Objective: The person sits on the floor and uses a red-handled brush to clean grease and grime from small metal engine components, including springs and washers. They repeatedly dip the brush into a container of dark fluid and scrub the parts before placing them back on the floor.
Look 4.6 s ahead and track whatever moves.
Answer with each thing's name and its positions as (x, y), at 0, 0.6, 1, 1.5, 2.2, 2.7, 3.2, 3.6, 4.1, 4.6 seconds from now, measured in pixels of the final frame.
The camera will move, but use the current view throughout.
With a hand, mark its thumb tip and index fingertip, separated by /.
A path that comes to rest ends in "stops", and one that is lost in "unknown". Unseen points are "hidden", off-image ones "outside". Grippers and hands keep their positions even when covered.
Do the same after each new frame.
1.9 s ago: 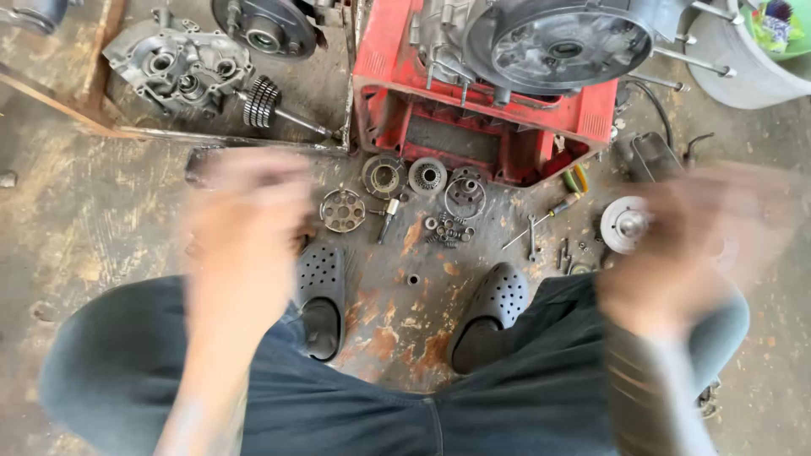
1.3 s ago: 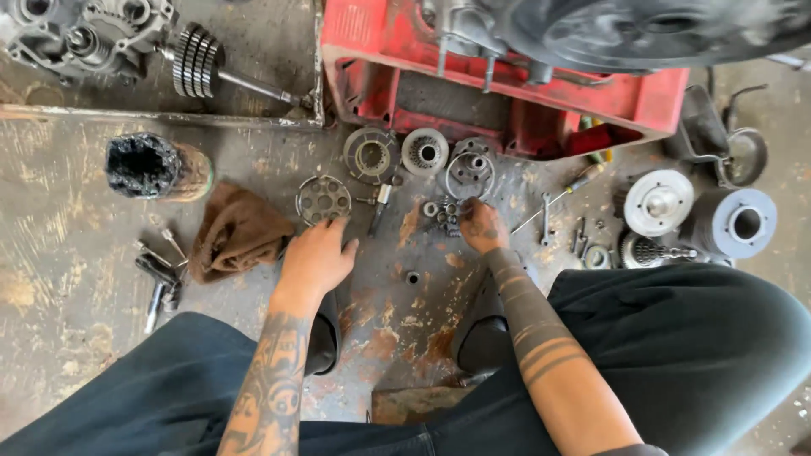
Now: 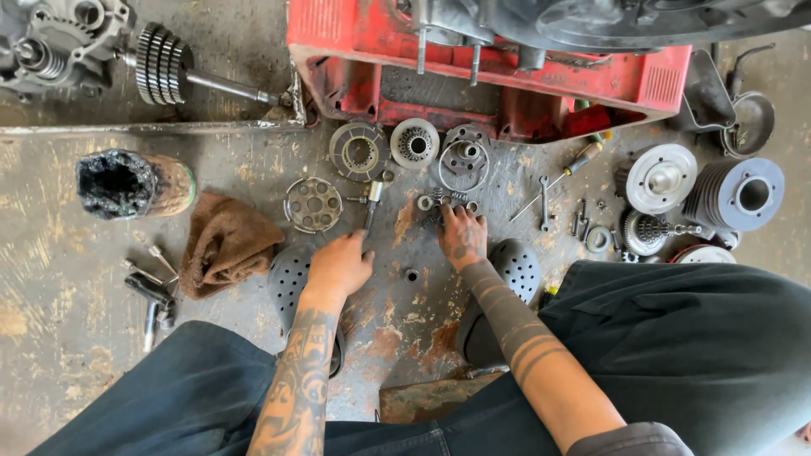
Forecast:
metal coil spring: hidden hidden hidden (420, 230) (401, 231) (434, 246) (488, 248) (648, 262) outside (728, 287)
left hand: (369, 256)/(362, 238) (374, 262)/(365, 243) (372, 262)/(363, 242) (424, 240)/(430, 215) (407, 240)/(401, 226) (439, 265)/(436, 245) (491, 271)/(474, 248) (633, 275)/(649, 246) outside (719, 317)/(729, 262)
right hand: (440, 228)/(444, 205) (437, 227)/(436, 213) (441, 229)/(443, 213) (429, 225)/(426, 231) (441, 281)/(443, 266) (458, 281)/(462, 272) (527, 250)/(526, 251) (717, 287)/(713, 263) outside (803, 309)/(806, 291)

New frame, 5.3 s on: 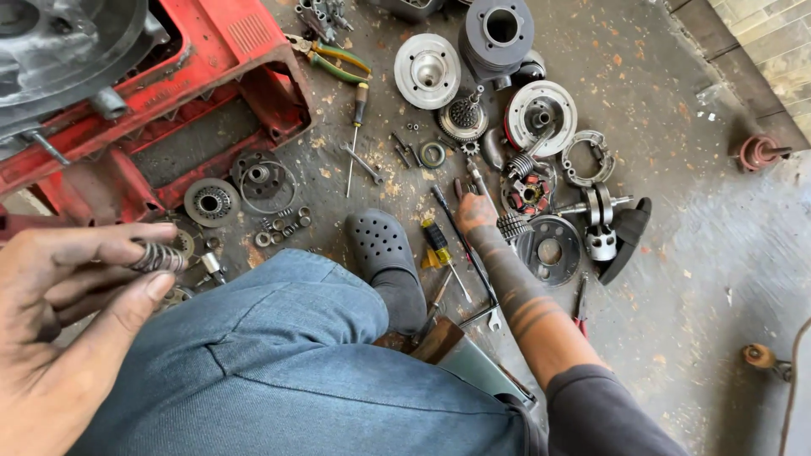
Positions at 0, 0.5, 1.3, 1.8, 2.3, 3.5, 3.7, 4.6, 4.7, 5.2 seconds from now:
metal coil spring: (158, 257) (129, 262) outside outside outside outside outside outside outside outside
red-handled toothbrush: (461, 203) (464, 203) outside (69, 119) (16, 170) (51, 166) (25, 126) (17, 247) (29, 254) (81, 257)
left hand: (161, 294)/(117, 254) (136, 302)/(86, 264) outside outside outside outside outside outside outside outside
right hand: (465, 206)/(469, 209) (466, 212)/(469, 218) outside (45, 148)/(33, 147) outside (31, 205)/outside (20, 172)/outside (4, 262)/outside (18, 283)/outside (55, 299)/(40, 285)

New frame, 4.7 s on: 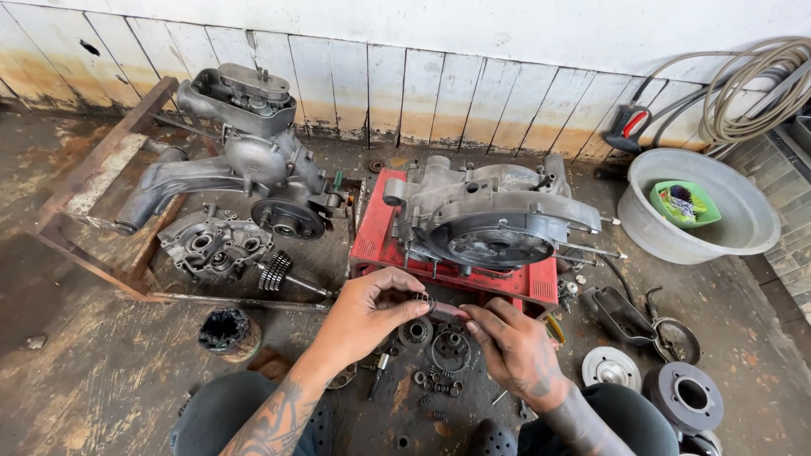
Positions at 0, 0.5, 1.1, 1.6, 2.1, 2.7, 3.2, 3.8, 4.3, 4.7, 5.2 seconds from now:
metal coil spring: (423, 301) (431, 319) (426, 316) (426, 310) (423, 309) (422, 314) (421, 314) (422, 323) (411, 309) (410, 309) (407, 325)
red-handled toothbrush: (469, 318) (478, 333) (467, 332) (476, 327) (477, 324) (477, 331) (476, 333) (473, 338) (471, 324) (472, 334) (463, 348)
left hand: (422, 311)/(421, 295) (422, 333)/(431, 310) (420, 330)/(429, 307) (416, 321)/(422, 298) (415, 325)/(419, 301) (409, 326)/(415, 304) (411, 325)/(414, 302) (408, 331)/(415, 310) (404, 322)/(404, 302) (402, 318)/(406, 299) (401, 337)/(408, 320)
right hand: (472, 328)/(465, 308) (470, 342)/(471, 333) (468, 355)/(460, 339) (486, 336)/(481, 323) (482, 335)/(490, 318) (478, 348)/(487, 334) (474, 354)/(482, 321) (480, 342)/(480, 361) (483, 331)/(485, 322) (478, 346)/(481, 331) (475, 356)/(470, 349)

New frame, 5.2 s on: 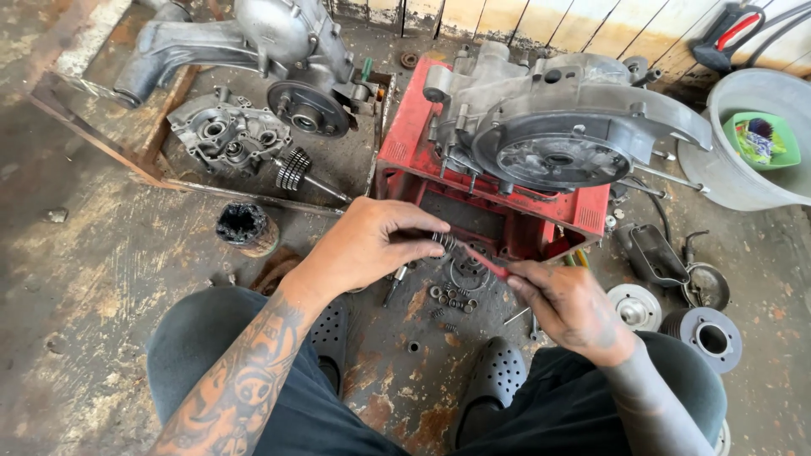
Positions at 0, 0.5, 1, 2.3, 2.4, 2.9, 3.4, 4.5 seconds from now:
metal coil spring: (444, 241) (440, 235) (447, 239) (390, 223) (397, 228) (400, 199) (427, 197) (434, 230)
red-handled toothbrush: (499, 271) (502, 270) (492, 274) (478, 258) (464, 268) (488, 241) (488, 247) (491, 264)
left hand: (435, 253)/(444, 235) (431, 256)/(445, 226) (437, 256)/(449, 224) (375, 225)/(388, 204) (384, 227)/(398, 212) (384, 199)/(396, 184) (417, 204)/(422, 172) (432, 245)/(437, 216)
right hand: (513, 281)/(507, 273) (505, 291)/(513, 274) (499, 292)/(493, 280) (490, 277)/(496, 273) (483, 284)/(474, 302) (504, 260)/(515, 247) (492, 268)/(499, 250) (498, 281)/(509, 266)

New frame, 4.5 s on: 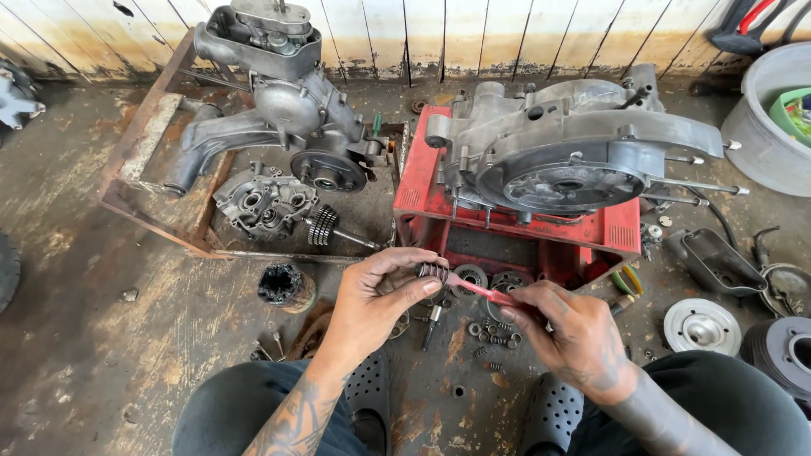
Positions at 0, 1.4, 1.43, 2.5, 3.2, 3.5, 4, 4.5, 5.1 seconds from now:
red-handled toothbrush: (499, 298) (491, 315) (490, 315) (495, 294) (485, 301) (481, 323) (493, 302) (483, 324) (486, 323)
left hand: (434, 287)/(435, 259) (434, 300)/(437, 271) (433, 300)/(435, 271) (428, 281)/(433, 252) (432, 291)/(436, 267) (431, 291)/(437, 274) (434, 292)/(443, 268) (433, 298)/(441, 265) (433, 301)/(437, 276)
right hand: (509, 314)/(518, 298) (502, 336)/(495, 335) (502, 336)/(498, 326) (510, 312)/(517, 297) (497, 316)/(505, 303) (496, 325)/(497, 357) (505, 323)/(510, 305) (500, 327)/(494, 355) (500, 323)/(499, 354)

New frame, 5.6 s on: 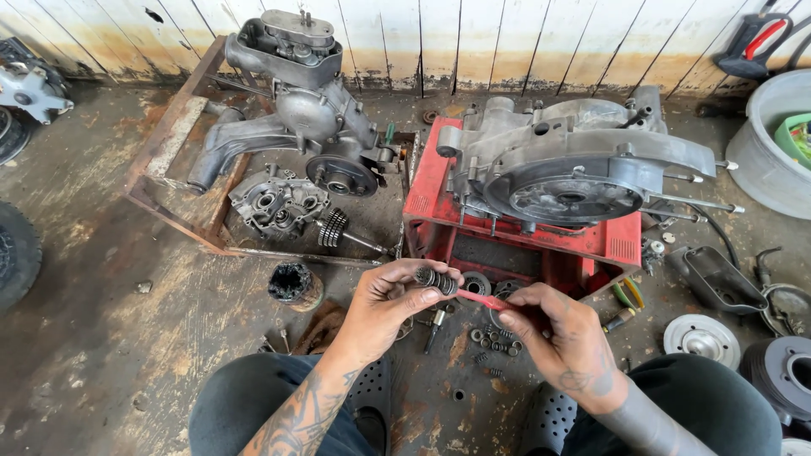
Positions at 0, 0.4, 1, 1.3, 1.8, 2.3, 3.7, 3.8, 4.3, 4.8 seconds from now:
red-handled toothbrush: (493, 303) (492, 319) (486, 327) (490, 325) (485, 335) (481, 315) (481, 307) (481, 309) (482, 308) (481, 321)
left hand: (436, 298)/(442, 269) (439, 297)/(449, 279) (441, 300)/(449, 280) (446, 308)/(452, 280) (446, 309)/(450, 287) (442, 292)/(446, 273) (443, 300)/(443, 278) (443, 298)/(441, 282) (433, 290)/(442, 260) (445, 301)/(447, 284)
right hand: (507, 319)/(512, 306) (505, 318)/(500, 347) (497, 332)/(496, 361) (499, 339)/(492, 333) (496, 329)/(496, 366) (494, 332)/(498, 325) (499, 330)/(506, 312) (497, 332)/(504, 314) (496, 327)/(490, 315) (501, 323)/(497, 356)

